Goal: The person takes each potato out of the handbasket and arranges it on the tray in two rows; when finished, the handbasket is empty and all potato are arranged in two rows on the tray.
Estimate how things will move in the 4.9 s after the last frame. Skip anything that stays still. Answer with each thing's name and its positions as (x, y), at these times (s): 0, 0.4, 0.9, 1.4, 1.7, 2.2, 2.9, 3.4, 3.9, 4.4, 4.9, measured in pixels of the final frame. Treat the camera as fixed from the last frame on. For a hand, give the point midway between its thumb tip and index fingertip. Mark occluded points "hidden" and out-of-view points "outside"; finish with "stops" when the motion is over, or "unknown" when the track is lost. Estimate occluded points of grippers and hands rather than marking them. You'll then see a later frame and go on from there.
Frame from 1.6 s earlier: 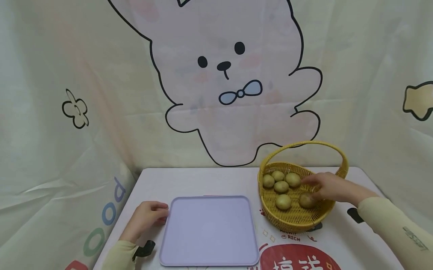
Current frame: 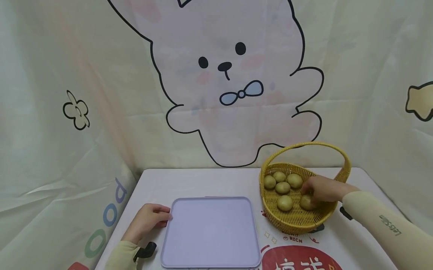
yellow-brown potato: (309, 202) (304, 196) (279, 201) (222, 205) (199, 208) (188, 212) stops
right hand: (311, 200) (306, 197) (282, 202) (223, 206) (200, 208) (189, 211) (187, 211) (198, 210) (260, 208) (298, 179) (301, 180)

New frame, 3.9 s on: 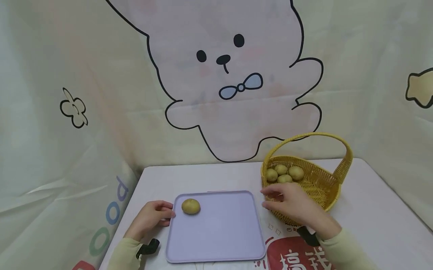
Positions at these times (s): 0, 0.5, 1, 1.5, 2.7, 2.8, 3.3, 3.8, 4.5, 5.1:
yellow potato: (296, 173) (296, 173) (296, 173) (295, 173) (293, 176) (293, 178) (265, 196) (231, 200) (218, 204) (215, 205)
right hand: (264, 200) (300, 171) (302, 172) (301, 173) (296, 177) (295, 180) (267, 197) (232, 202) (218, 205) (216, 206)

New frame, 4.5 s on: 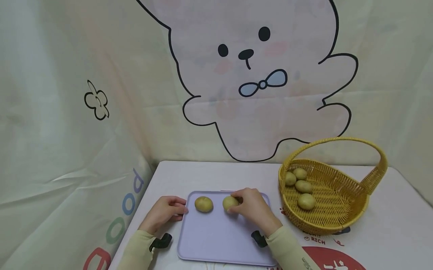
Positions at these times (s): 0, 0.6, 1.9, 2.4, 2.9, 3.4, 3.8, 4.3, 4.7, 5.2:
right hand: (232, 206) (229, 206) (232, 205) (278, 209) (316, 186) (313, 193) (312, 198) (310, 201) (308, 204) (310, 197)

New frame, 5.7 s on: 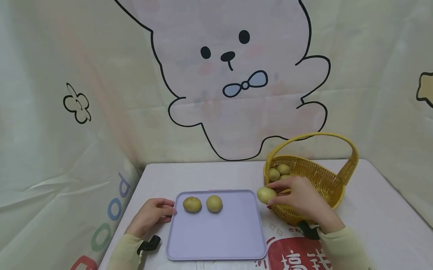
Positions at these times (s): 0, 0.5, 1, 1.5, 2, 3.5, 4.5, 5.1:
yellow potato: (267, 195) (238, 200) (236, 202) stops
right hand: (270, 196) (241, 201) (239, 203) (239, 203) (240, 203) (296, 175) (293, 181) (294, 182)

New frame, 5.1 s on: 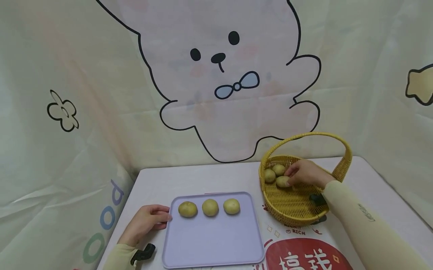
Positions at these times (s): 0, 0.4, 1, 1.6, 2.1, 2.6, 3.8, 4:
yellow potato: (283, 181) (285, 181) (252, 205) (199, 228) (187, 239) (184, 242) stops
right hand: (290, 182) (290, 182) (257, 207) (203, 230) (189, 243) (186, 245) (246, 211) (272, 192)

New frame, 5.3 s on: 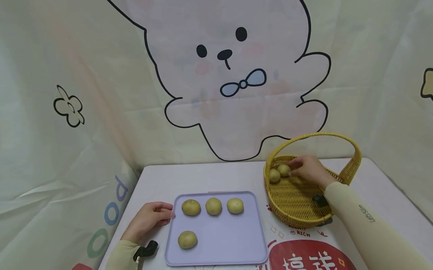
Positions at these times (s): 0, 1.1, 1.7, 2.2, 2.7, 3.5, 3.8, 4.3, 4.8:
yellow potato: (284, 170) (285, 172) (288, 172) (280, 192) (235, 211) (210, 235) (209, 236) (212, 238) (213, 242)
right hand: (292, 170) (289, 170) (292, 171) (284, 194) (238, 213) (211, 237) (210, 239) (212, 240) (238, 219)

